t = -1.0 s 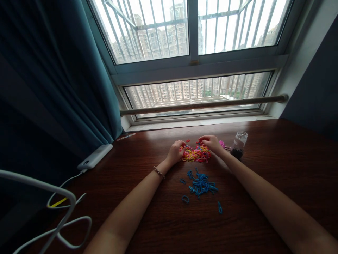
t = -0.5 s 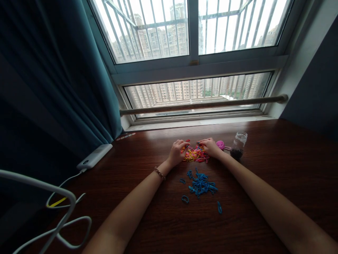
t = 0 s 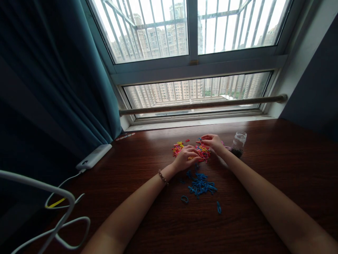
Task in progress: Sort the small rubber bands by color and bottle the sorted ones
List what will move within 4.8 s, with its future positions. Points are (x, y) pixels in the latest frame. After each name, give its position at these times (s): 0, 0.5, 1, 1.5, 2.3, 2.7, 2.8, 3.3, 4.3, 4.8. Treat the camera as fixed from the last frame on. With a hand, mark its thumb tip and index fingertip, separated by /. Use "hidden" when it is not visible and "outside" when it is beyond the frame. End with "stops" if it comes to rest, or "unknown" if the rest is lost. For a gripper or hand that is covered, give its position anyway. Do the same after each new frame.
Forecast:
left hand: (200, 159)/(200, 159) (194, 149)/(194, 149) (193, 149)/(193, 150) (203, 166)/(199, 167) (198, 157)/(201, 150) (196, 154)/(198, 151) (194, 151)/(196, 150) (194, 152)/(195, 152) (196, 153)/(198, 152) (201, 157)/(202, 152)
right hand: (201, 141)/(201, 139) (197, 145)/(195, 144) (202, 144)/(200, 144) (203, 146)/(202, 146) (204, 144)/(200, 143) (204, 146)/(200, 144) (204, 145)/(200, 143) (199, 142)/(197, 141) (211, 153)/(206, 153) (211, 154)/(204, 153)

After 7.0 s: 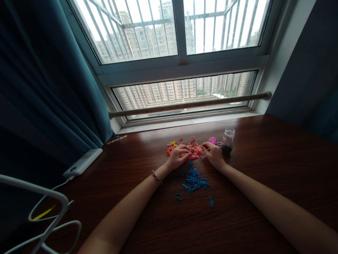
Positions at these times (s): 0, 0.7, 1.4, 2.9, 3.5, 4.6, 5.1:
left hand: (191, 155)/(192, 157) (191, 155)/(193, 153) (181, 146)/(181, 145) (195, 163)/(191, 166) (190, 151)/(192, 147) (187, 150)/(188, 148) (181, 147)/(182, 143)

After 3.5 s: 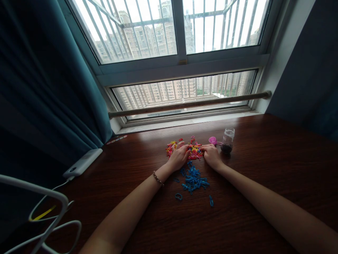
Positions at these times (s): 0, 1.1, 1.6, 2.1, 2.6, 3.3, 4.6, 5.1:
left hand: (190, 151)/(192, 146) (186, 149)/(188, 148) (181, 147)/(182, 143) (180, 144)/(180, 143) (194, 163)/(194, 165) (189, 151)/(191, 150) (185, 153)/(190, 150) (183, 149)/(186, 147)
right hand: (206, 151)/(199, 151) (201, 147)/(202, 148) (204, 145)/(201, 146) (193, 167)/(188, 168) (204, 148)/(201, 146) (203, 149)/(198, 148) (205, 147)/(201, 144) (204, 148)/(200, 146)

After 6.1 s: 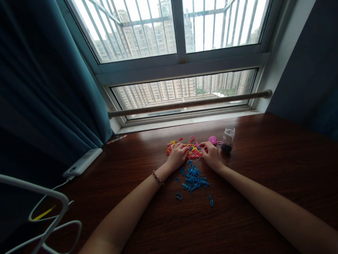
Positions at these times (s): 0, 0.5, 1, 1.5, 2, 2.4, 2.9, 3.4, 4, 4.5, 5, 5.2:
left hand: (188, 151)/(190, 150) (184, 148)/(185, 146) (181, 146)/(182, 143) (188, 152)/(190, 152) (195, 161)/(196, 164) (193, 154)/(194, 152) (193, 154)/(193, 150) (193, 154)/(191, 148) (180, 144)/(181, 143) (197, 171)/(204, 168) (174, 141)/(179, 142) (171, 142)/(170, 140)
right hand: (204, 148)/(199, 147) (204, 148)/(199, 147) (199, 154)/(193, 154) (205, 148)/(200, 148) (206, 150)/(198, 149) (201, 149)/(199, 148) (191, 173)/(190, 175) (205, 150)/(200, 149) (202, 151)/(203, 150) (205, 149)/(205, 150) (200, 148)/(199, 149) (192, 163)/(189, 163)

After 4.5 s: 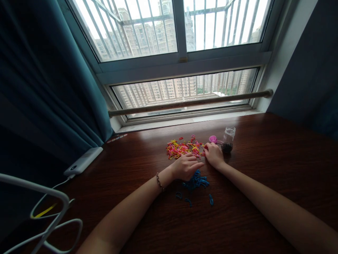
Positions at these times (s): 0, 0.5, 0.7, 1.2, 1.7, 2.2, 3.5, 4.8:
left hand: (197, 170)/(204, 167) (174, 141)/(179, 142) (171, 141)/(171, 139) (176, 142)/(178, 142) (178, 155)/(175, 141) (179, 146)/(179, 143) (172, 145)/(175, 139) (170, 165)/(174, 161)
right hand: (205, 148)/(205, 149) (200, 147)/(199, 148) (192, 162)/(189, 162) (195, 162)/(188, 163) (193, 156)/(194, 144) (185, 145)/(182, 143) (187, 142)/(187, 136) (207, 170)/(202, 170)

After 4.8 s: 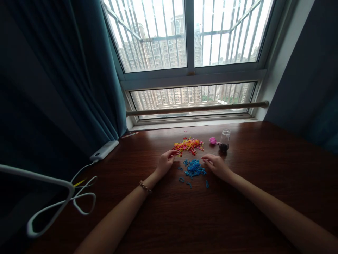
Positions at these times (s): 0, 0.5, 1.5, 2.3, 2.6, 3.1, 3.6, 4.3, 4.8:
clear plastic bottle: (224, 141) (224, 141) (211, 150) (214, 163) (210, 169) (211, 165) (211, 168) (209, 162) (193, 156)
small bunch of blue rubber bands: hidden hidden hidden (193, 161) (195, 164) (195, 160) (196, 162) (201, 161) (195, 158)
left hand: (176, 155)/(179, 153) (187, 174)/(194, 165) (191, 180)/(191, 160) (193, 164)/(193, 163) (196, 167)/(196, 165) (194, 159)/(196, 157) (196, 163)/(193, 160) (192, 158)/(192, 151) (198, 161)/(196, 154)
right hand: (205, 160)/(201, 161) (211, 158)/(207, 158) (215, 163)/(212, 150) (221, 173)/(213, 160) (219, 178)/(210, 165) (218, 175)/(211, 162) (217, 178)/(209, 164) (217, 174)/(211, 160) (207, 178)/(204, 164)

